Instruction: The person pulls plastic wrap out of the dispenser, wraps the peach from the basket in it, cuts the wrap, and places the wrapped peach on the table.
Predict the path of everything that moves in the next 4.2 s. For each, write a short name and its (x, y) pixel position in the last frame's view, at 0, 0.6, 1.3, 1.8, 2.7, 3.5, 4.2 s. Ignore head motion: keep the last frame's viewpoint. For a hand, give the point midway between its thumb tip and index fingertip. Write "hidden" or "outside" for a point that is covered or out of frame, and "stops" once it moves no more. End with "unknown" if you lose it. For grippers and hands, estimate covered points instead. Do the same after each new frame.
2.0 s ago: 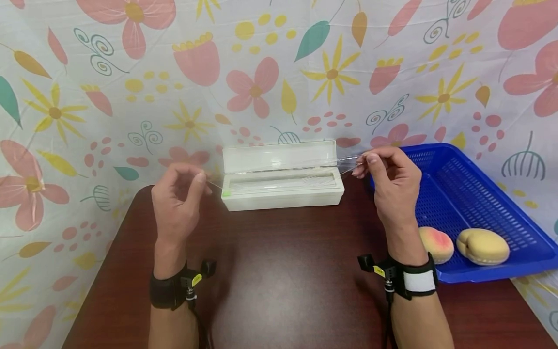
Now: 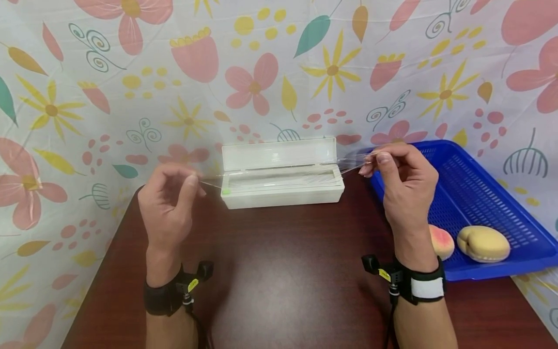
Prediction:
clear plastic wrap sheet: (283, 174) (283, 174) (283, 175) (283, 176) (284, 179) (288, 188) (290, 210)
left hand: (202, 176) (199, 178) (195, 180) (192, 181) (189, 186) (191, 199) (194, 237)
right hand: (386, 153) (389, 153) (394, 155) (397, 155) (403, 159) (411, 171) (407, 218)

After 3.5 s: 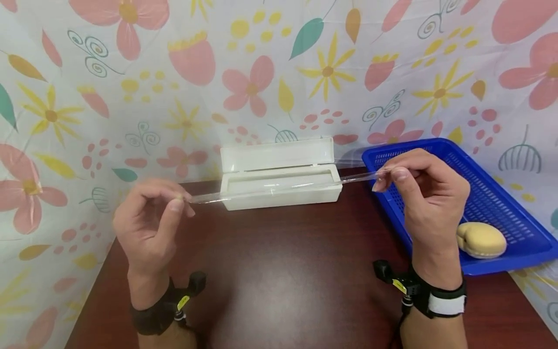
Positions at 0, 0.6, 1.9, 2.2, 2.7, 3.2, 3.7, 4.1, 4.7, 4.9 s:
clear plastic wrap sheet: (283, 187) (285, 209) (286, 243) (285, 248) (287, 255) stops
left hand: (189, 199) (192, 237) (211, 303) (218, 313) (231, 324) (234, 328) stops
right hand: (403, 169) (400, 214) (387, 283) (380, 294) (370, 309) (367, 319) (365, 318) stops

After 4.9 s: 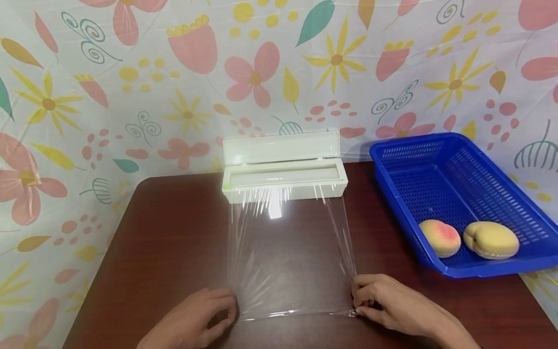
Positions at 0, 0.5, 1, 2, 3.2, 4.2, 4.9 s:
left hand: (238, 325) (239, 326) (242, 326) (238, 326) (227, 300) (240, 292) (241, 292)
right hand: (366, 316) (368, 317) (364, 316) (366, 316) (372, 285) (419, 233) (432, 222)

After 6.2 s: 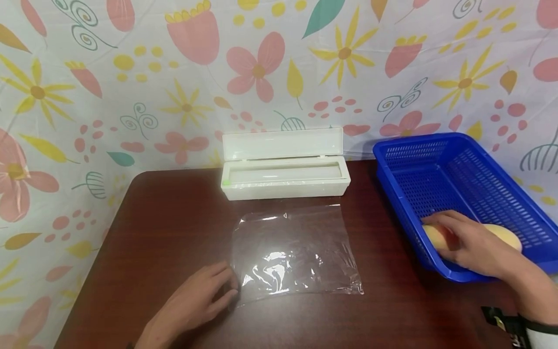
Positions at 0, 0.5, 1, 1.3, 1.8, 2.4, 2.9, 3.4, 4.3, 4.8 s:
yellow peach with pink blush: (439, 238) (438, 238) (438, 238) (438, 238) (438, 236) (445, 227) (451, 222) (446, 220) (433, 225) (414, 228)
left hand: (243, 294) (243, 293) (243, 294) (242, 293) (241, 297) (244, 297) (246, 297) (247, 295) (253, 292) (261, 291)
right hand: (436, 237) (434, 237) (433, 236) (432, 236) (435, 234) (442, 226) (448, 220) (443, 218) (428, 228) (410, 230)

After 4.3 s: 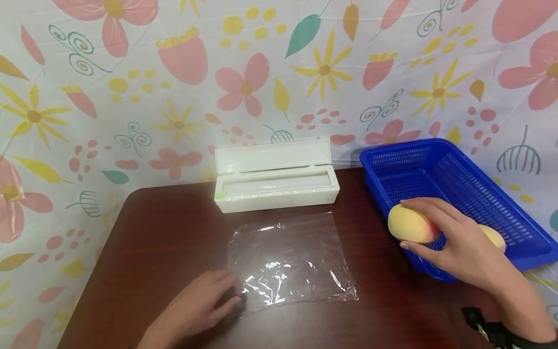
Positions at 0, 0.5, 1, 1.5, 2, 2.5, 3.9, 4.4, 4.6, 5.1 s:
yellow peach with pink blush: (412, 224) (396, 227) (383, 230) (371, 234) (359, 237) (351, 242) (326, 247) (322, 249) stops
left hand: (246, 301) (254, 300) (265, 300) (269, 294) (277, 285) (284, 278) (310, 268) (314, 270) (317, 269) (321, 268)
right hand: (411, 228) (394, 231) (381, 233) (369, 237) (359, 240) (350, 244) (328, 245) (323, 247) stops

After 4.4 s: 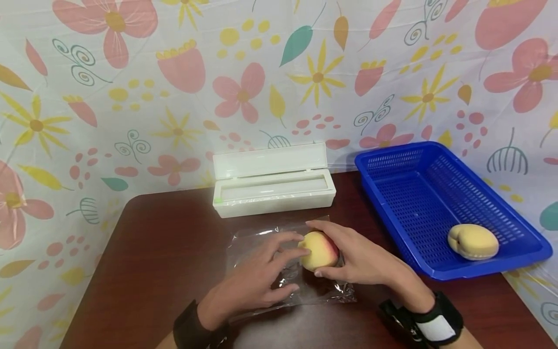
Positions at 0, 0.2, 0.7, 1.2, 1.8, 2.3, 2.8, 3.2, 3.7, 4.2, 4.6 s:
yellow peach with pink blush: (318, 250) (319, 250) (316, 249) (312, 253) (307, 259) (301, 256) (298, 252) (296, 247) (296, 240) (294, 235) (293, 231)
left hand: (311, 271) (314, 270) (317, 268) (321, 265) (320, 266) (314, 259) (309, 252) (306, 246) (302, 239) (298, 236) (296, 232)
right hand: (319, 248) (319, 248) (317, 246) (314, 245) (309, 251) (305, 249) (308, 251) (310, 246) (312, 242) (312, 236) (311, 233)

